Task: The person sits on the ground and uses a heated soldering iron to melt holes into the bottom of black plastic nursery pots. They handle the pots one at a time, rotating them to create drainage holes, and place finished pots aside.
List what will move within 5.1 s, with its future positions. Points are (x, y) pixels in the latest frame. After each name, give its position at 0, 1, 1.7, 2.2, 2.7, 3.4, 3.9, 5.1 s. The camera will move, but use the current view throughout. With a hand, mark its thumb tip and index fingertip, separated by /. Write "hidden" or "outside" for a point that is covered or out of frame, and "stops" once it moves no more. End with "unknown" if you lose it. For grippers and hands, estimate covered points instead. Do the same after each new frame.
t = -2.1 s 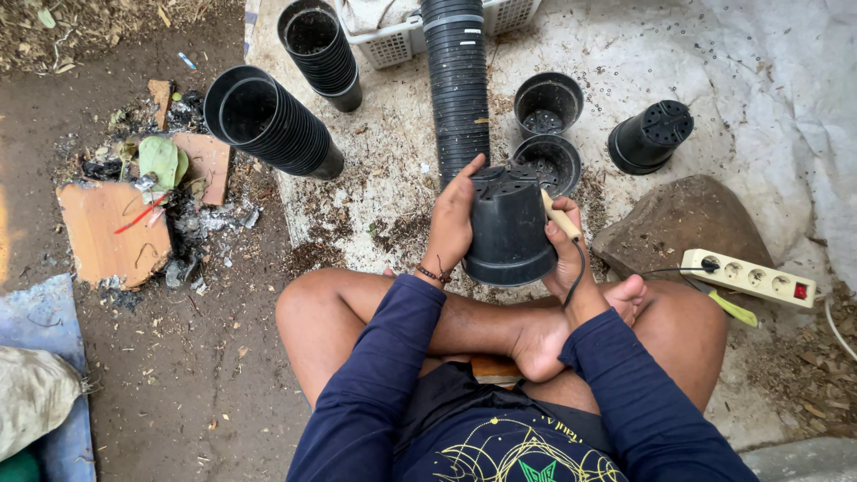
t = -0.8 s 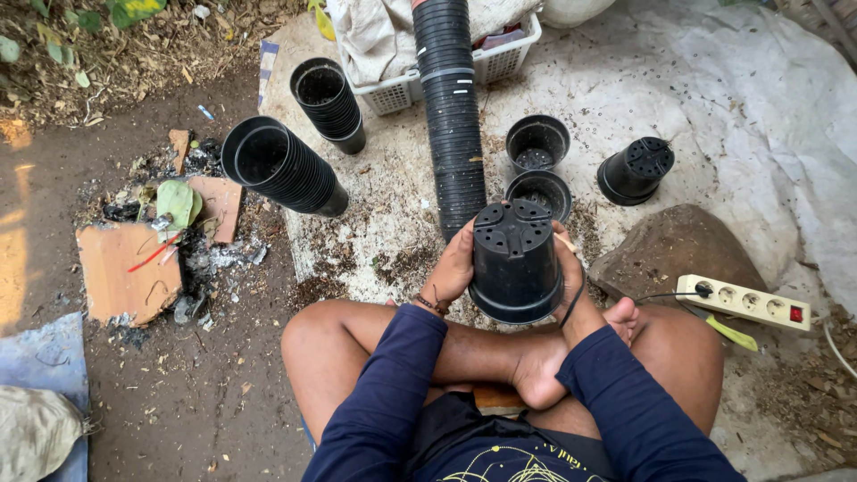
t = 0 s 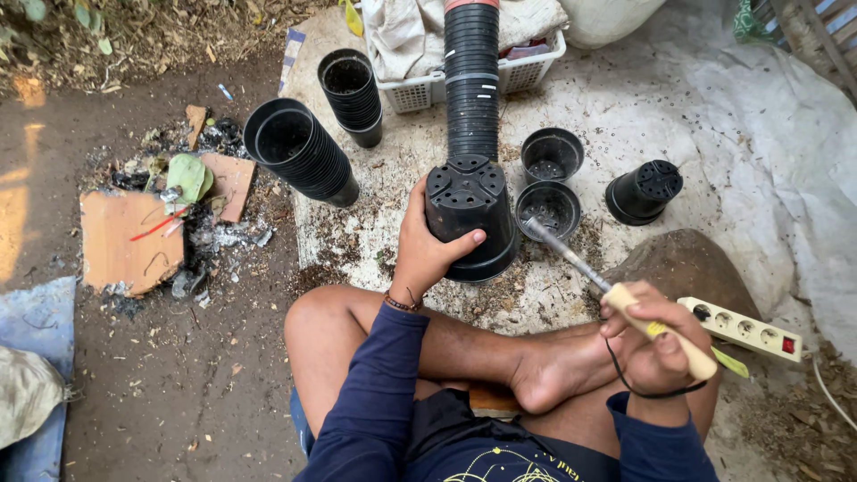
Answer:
black plastic nursery pot: (471, 217) (465, 230) (465, 230) (465, 230) (465, 231) (460, 227) (461, 229) (486, 239)
soldering iron with wooden handle: (613, 293) (584, 302) (586, 304) (584, 302) (587, 302) (578, 296) (578, 296) (603, 265)
left hand: (480, 234)/(437, 173) (473, 248)/(432, 185) (474, 252)/(433, 183) unknown
right hand: (670, 337)/(634, 308) (634, 339)/(599, 315) (635, 337)/(599, 315) (633, 334)/(597, 313) (637, 335)/(598, 315) (624, 328)/(591, 307) (621, 328)/(590, 306) (619, 311)/(616, 283)

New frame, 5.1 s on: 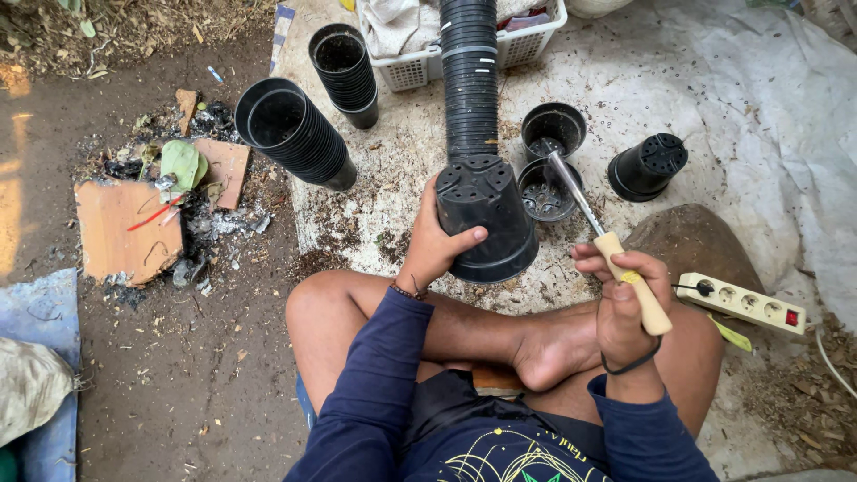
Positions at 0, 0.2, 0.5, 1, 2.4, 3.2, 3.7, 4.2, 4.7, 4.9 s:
black plastic nursery pot: (486, 218) (500, 221) (524, 222) (548, 231) (521, 212) (472, 208) (571, 259) (675, 323) (631, 321) (618, 308)
soldering iron with wooden handle: (605, 241) (604, 226) (595, 206) (649, 197) (614, 166) (748, 95) outside (729, 225) (653, 224) (629, 214)
left hand: (484, 231)/(452, 169) (500, 236)/(466, 170) (508, 215)/(487, 159) (536, 260)/(507, 160) (473, 193)/(475, 152) (444, 204)/(433, 162) (533, 252)/(543, 201) (647, 292)/(683, 248) (609, 276)/(643, 251) (591, 261)/(618, 244)
right hand: (622, 287)/(618, 260) (600, 274)/(611, 244) (551, 259)/(595, 223) (590, 261)/(657, 215) (568, 225)/(614, 183) (739, 130)/(724, 104) outside (745, 270)/(760, 245) (671, 279)/(674, 251) (662, 286)/(672, 255)

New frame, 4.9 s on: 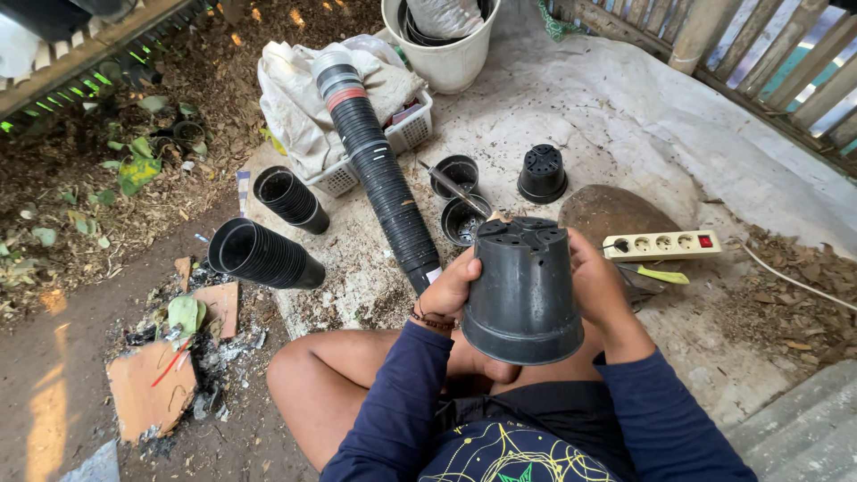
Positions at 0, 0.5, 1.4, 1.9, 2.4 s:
black plastic nursery pot: (522, 289) (512, 285) (445, 237) (438, 246) (445, 230)
soldering iron with wooden handle: (495, 217) (480, 216) (563, 124) (498, 164) (499, 157)
left hand: (475, 260)/(507, 242) (459, 255)/(494, 243) (405, 238)/(408, 200) (398, 241)/(380, 204) (390, 232)/(393, 198)
right hand: (545, 259)/(542, 233) (515, 295)/(516, 285) (578, 157)/(590, 153) (522, 211)/(521, 184) (522, 191)/(521, 175)

